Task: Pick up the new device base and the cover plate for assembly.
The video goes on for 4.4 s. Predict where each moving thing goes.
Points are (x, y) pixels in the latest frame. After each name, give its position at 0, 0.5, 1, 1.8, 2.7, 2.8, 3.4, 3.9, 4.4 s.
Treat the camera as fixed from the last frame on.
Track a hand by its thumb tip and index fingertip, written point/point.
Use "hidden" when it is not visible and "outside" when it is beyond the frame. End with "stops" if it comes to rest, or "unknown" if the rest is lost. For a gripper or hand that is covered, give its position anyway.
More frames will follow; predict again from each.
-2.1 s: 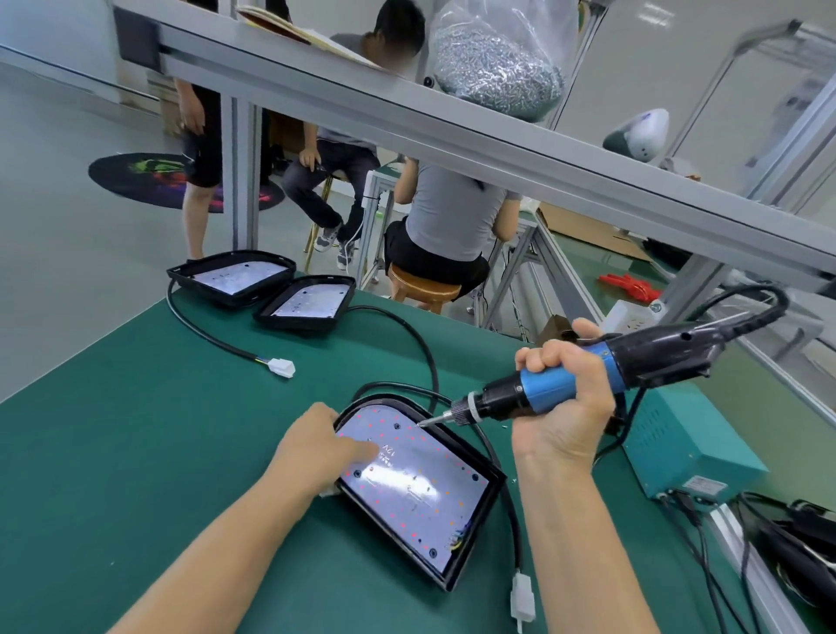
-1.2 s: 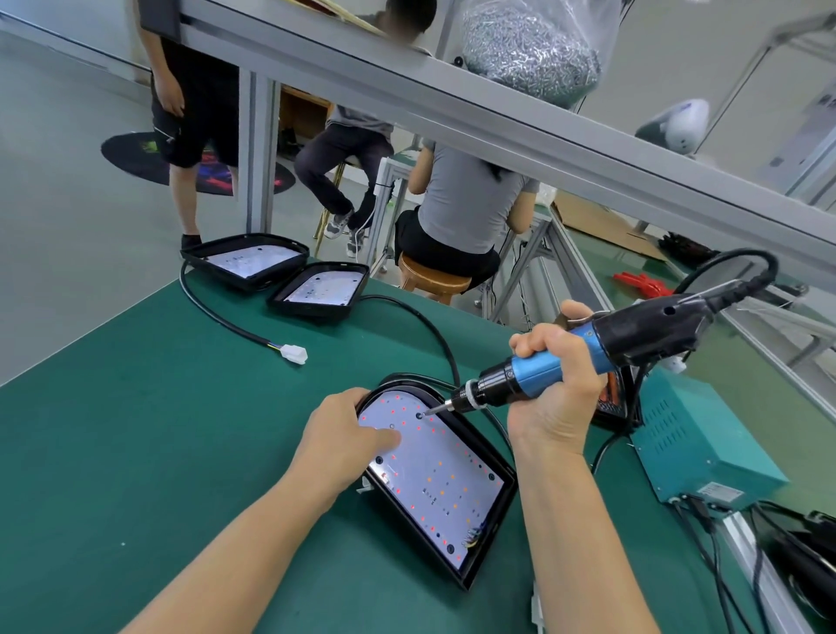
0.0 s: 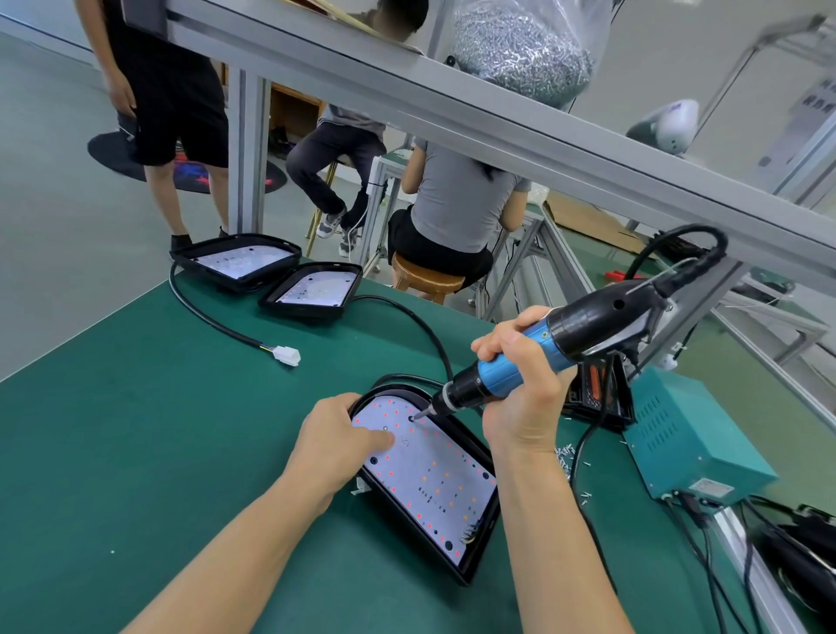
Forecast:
blue and black electric screwdriver: (549, 344) (534, 334) (676, 366) (759, 566) (703, 586) (706, 589) (693, 575) stops
black device base with LED board and cable: (426, 480) (426, 489) (418, 489) (426, 478) (425, 477) (424, 477) (421, 475) (425, 471) (409, 475)
black cover plate with two orange strips: (597, 387) (597, 387) (597, 387) (597, 387) (597, 387) (597, 387) (597, 387) (607, 361) (479, 416)
left hand: (391, 442)/(376, 428) (393, 448)/(388, 436) (388, 451)/(384, 427) (398, 409)/(408, 398) (373, 411)/(378, 400) (363, 412)/(379, 404) (361, 410)/(374, 397) (363, 404)/(374, 399) (375, 392)/(374, 409)
right hand: (497, 335)/(516, 328) (481, 337)/(492, 335) (620, 331)/(641, 340) (709, 491)/(700, 511) (651, 523)/(685, 556) (656, 523)/(683, 562) (615, 426)/(642, 422) (560, 382)/(612, 376) (433, 464)/(455, 393)

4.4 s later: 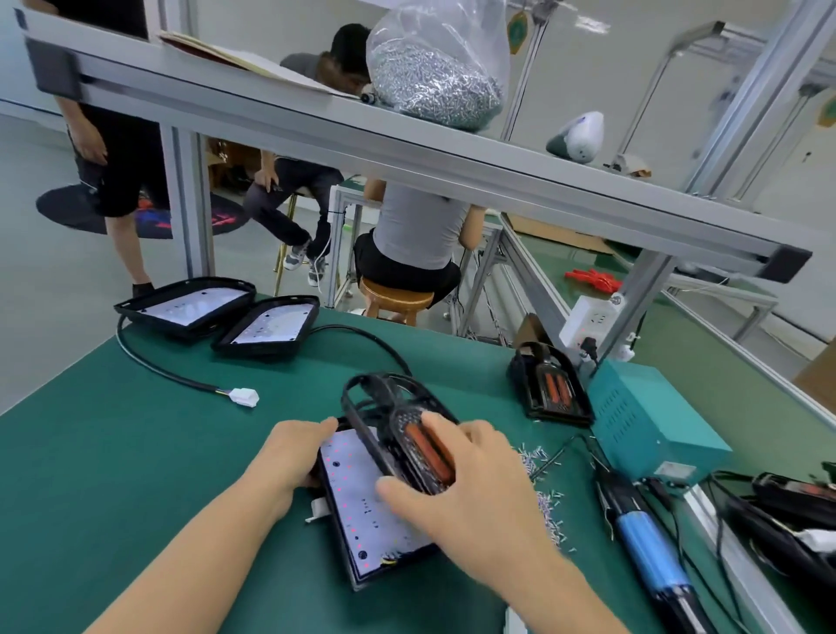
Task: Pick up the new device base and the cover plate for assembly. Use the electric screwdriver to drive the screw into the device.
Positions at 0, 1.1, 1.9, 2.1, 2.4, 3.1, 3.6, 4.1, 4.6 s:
blue and black electric screwdriver: (652, 552) (652, 552) (654, 568) (666, 561) (721, 542) (717, 525) (734, 522) (834, 462) (739, 406)
black cover plate with two orange strips: (408, 438) (378, 502) (386, 495) stops
small silver screw: hidden hidden hidden hidden hidden hidden hidden (548, 472) (468, 449)
left hand: (337, 423)/(337, 440) (338, 466)/(339, 442) (460, 419)/(472, 403) (540, 474)/(558, 481) (587, 517)/(608, 518) (564, 514)/(578, 521) (580, 523)/(577, 533) (549, 481)/(546, 463) (460, 460)/(474, 456)
right hand: (385, 490)/(410, 413) (395, 509)/(407, 451) (622, 560)/(649, 533) (634, 550)/(662, 551) (672, 522)/(659, 510) (667, 485)/(671, 484) (675, 491)/(693, 492) (794, 399)/(810, 422) (697, 346)/(711, 364)

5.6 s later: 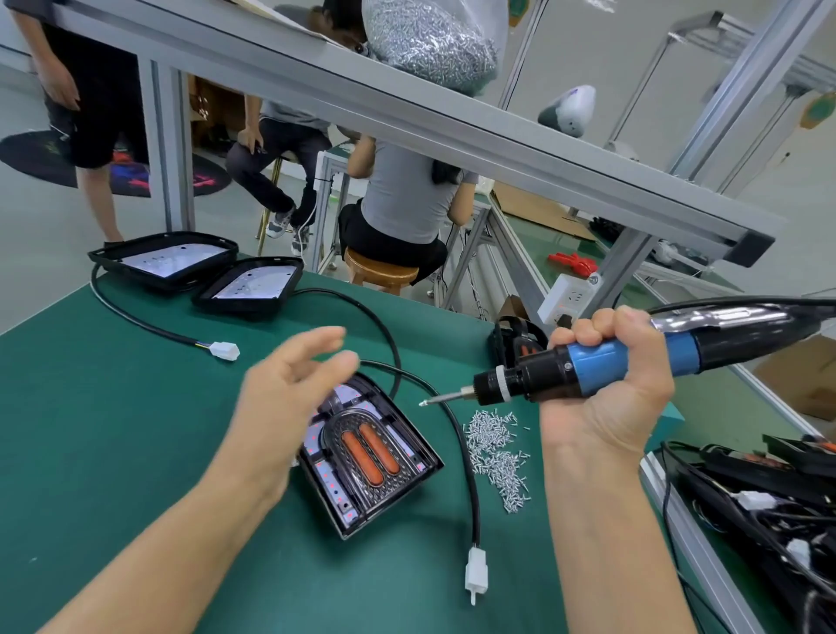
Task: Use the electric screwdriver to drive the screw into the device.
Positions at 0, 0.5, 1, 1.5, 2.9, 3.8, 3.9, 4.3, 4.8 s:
blue and black electric screwdriver: (634, 359) (576, 384) (555, 385) (537, 380) (520, 356) (525, 363) (554, 362) (701, 397) (723, 432)
small silver screw: (425, 403) (423, 449) (422, 454) (419, 456) (414, 460) hidden hidden hidden hidden
left hand: (360, 367)/(349, 337) (351, 410)/(268, 369) (352, 410)/(304, 403) (353, 413)/(312, 390) (350, 411)/(310, 389) (350, 409)/(311, 387) (348, 410)/(309, 388) (362, 392)/(345, 346) (475, 442)/(486, 445)
right hand: (608, 313)/(622, 330) (530, 353)/(557, 353) (512, 357)/(534, 360) (491, 360)/(512, 355) (475, 356)/(481, 314) (476, 370)/(492, 339) (498, 348)/(526, 323) (653, 353)/(683, 351) (681, 389)/(706, 392)

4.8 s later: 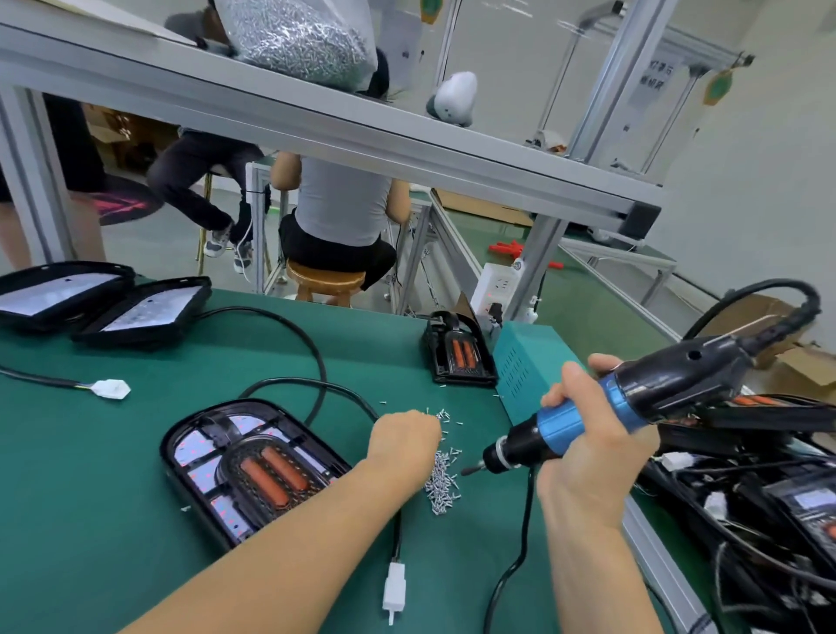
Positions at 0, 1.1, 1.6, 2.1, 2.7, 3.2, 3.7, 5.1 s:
blue and black electric screwdriver: (607, 405) (569, 363) (324, 304) (230, 331) (218, 346) (420, 389) (585, 431) (334, 432)
black device base with LED board and cable: (257, 473) (257, 473) (257, 473) (257, 473) (235, 482) (212, 479) (212, 479) (245, 476)
black cover plate with two orange strips: (264, 472) (264, 472) (264, 472) (264, 472) (244, 479) (221, 477) (221, 477) (252, 475)
small silver screw: hidden (354, 400) (208, 399) (148, 451) (146, 469) hidden hidden hidden
left hand: (400, 446)/(414, 448) (350, 392)/(353, 391) (199, 411)/(218, 395) (149, 413)/(151, 420) (167, 430)/(165, 442) (241, 461)/(242, 455) (399, 437)/(413, 438) (184, 462)/(185, 476)
right hand: (567, 367)/(589, 367) (537, 325)/(560, 317) (335, 264)/(364, 257) (254, 308)/(273, 297) (233, 322)/(257, 295) (427, 340)/(447, 333) (554, 377)/(587, 374) (334, 395)/(352, 379)

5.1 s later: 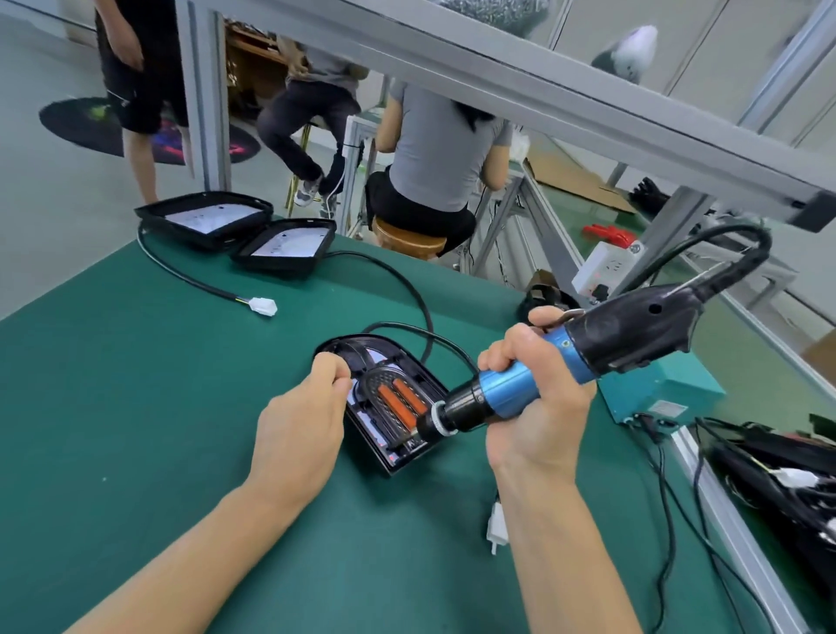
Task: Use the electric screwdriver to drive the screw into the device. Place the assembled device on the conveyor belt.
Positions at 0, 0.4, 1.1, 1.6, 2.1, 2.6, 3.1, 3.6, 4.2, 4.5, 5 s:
blue and black electric screwdriver: (549, 363) (542, 360) (705, 416) (635, 474) (627, 456) stops
black device base with LED board and cable: (385, 399) (387, 401) (386, 399) (386, 399) (389, 400) (387, 397) (395, 365) (486, 309) (704, 345) (771, 382) outside
black cover plate with two orange strips: (391, 399) (392, 400) (391, 398) (391, 397) (395, 399) (390, 397) (395, 369) (486, 321) (700, 351) (765, 386) outside
left hand: (340, 376)/(340, 388) (342, 375)/(341, 389) (274, 386)/(284, 392) (356, 367)/(325, 391) (380, 386)/(340, 393) (353, 402)/(349, 405) (355, 362)/(369, 338) (456, 313)/(445, 258) (687, 334)/(698, 291) (754, 361)/(756, 331) outside
right hand: (503, 338)/(533, 324) (489, 331)/(517, 338) (665, 363)/(677, 388) (598, 410)/(631, 456) (528, 408)/(552, 439) (500, 395)/(490, 394) (436, 370)/(432, 331) (533, 337)/(551, 291) (787, 379)/(812, 332) outside outside

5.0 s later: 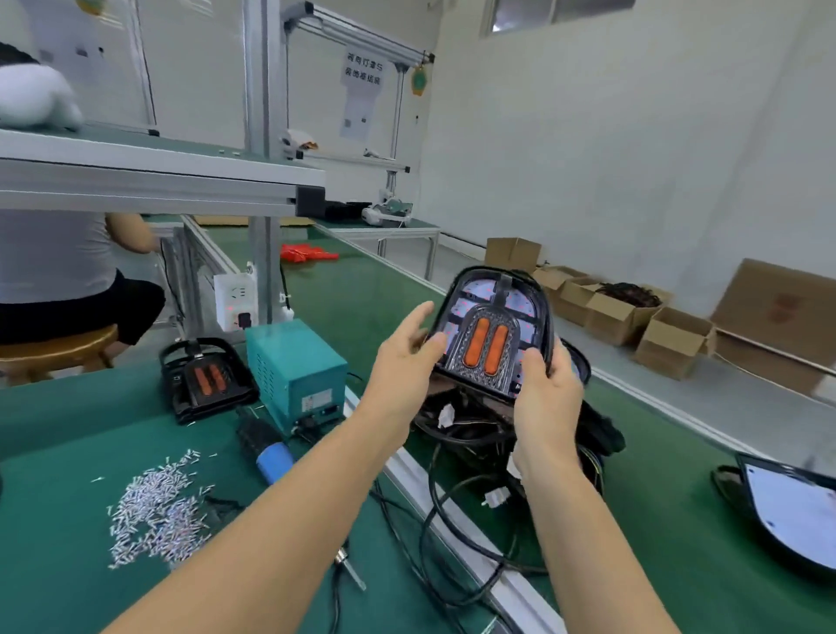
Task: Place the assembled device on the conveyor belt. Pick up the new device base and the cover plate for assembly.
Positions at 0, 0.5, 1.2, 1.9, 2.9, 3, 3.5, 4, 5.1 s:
black device base with LED board and cable: (491, 333) (533, 328) (515, 337) (516, 343) hidden hidden hidden hidden hidden
black cover plate with two orange strips: (490, 337) (530, 330) (511, 333) (513, 339) hidden hidden hidden hidden hidden
left hand: (441, 334)/(436, 301) (511, 353)/(513, 319) (497, 357)/(504, 318) (296, 384)/(317, 344) outside outside outside outside outside
right hand: (535, 349)/(539, 325) (573, 330)/(584, 322) (522, 324)/(522, 333) (432, 317)/(446, 320) outside outside outside outside outside

